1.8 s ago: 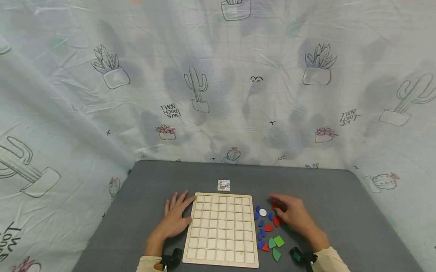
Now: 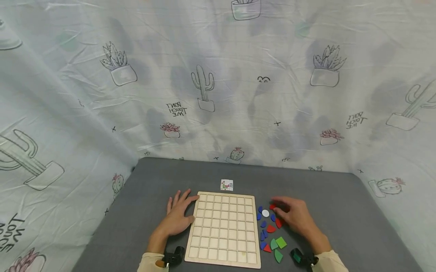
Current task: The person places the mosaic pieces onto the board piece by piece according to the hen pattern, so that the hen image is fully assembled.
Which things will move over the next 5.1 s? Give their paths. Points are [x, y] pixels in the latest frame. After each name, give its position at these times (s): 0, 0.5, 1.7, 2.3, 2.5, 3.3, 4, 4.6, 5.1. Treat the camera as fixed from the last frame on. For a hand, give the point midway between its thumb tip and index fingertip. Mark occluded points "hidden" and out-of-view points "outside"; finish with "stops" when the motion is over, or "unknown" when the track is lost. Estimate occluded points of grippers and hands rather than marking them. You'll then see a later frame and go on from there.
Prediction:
red quarter-circle tile: [272, 207] [251, 201] [209, 205] stops
round white eye tile: [266, 213] [266, 213] [266, 213] [266, 213] [266, 213] [266, 209] [266, 205] stops
right hand: [272, 206] [250, 202] [205, 205] [204, 206] [206, 205] [256, 209] [265, 206] [266, 203] [263, 204]

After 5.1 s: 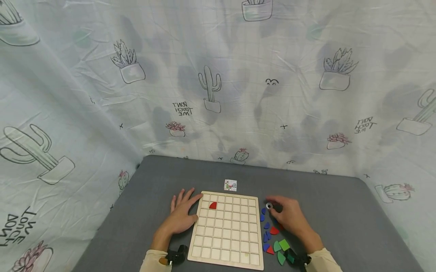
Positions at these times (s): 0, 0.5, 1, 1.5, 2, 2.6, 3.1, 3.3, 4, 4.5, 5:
round white eye tile: [269, 206] [269, 207] [250, 208] [224, 211] [211, 213] stops
right hand: [267, 206] [265, 207] [248, 208] [220, 212] [207, 214] [205, 214] [209, 215] [221, 214] [275, 213] [288, 212] [288, 212]

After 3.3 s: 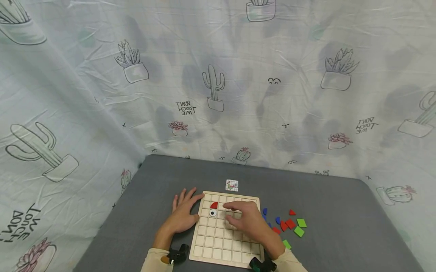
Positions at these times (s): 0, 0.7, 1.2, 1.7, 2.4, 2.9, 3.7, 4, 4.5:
red triangle tile: [292, 212] [292, 212] [292, 212] [291, 211] [271, 207] [235, 210] [206, 212] stops
right hand: [223, 213] [277, 212] [290, 211] [290, 211] [269, 207] [232, 210] [202, 212] [198, 212] [197, 213]

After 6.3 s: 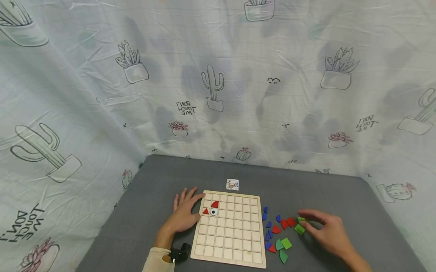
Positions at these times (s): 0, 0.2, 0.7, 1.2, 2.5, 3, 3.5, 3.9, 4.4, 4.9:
light green square tile: [301, 220] [301, 220] [301, 220] [302, 220] [226, 213] [213, 219] stops
right hand: [299, 220] [304, 217] [302, 218] [303, 220] [225, 213] [211, 220] [211, 222] [211, 222] [210, 221] [228, 221]

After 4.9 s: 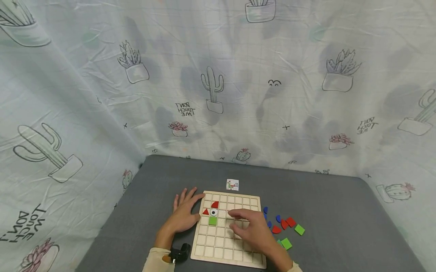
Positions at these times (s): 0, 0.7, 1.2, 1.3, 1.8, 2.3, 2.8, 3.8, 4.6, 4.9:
light green square tile: [300, 230] [300, 230] [300, 230] [300, 230] [300, 230] [292, 227] [257, 228] [215, 232] [211, 231] [211, 230]
right hand: [227, 222] [287, 225] [296, 231] [297, 231] [300, 232] [292, 229] [256, 229] [213, 231] [207, 233] [207, 232]

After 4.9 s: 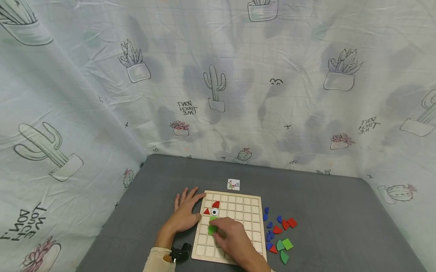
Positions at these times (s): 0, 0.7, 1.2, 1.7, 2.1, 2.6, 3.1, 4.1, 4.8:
dark green quarter-circle tile: [284, 257] [284, 257] [284, 257] [284, 257] [283, 258] [280, 257] [249, 247] [212, 239] [212, 240]
right hand: [208, 232] [220, 233] [260, 238] [284, 258] [281, 261] [276, 260] [248, 251] [206, 244] [206, 245]

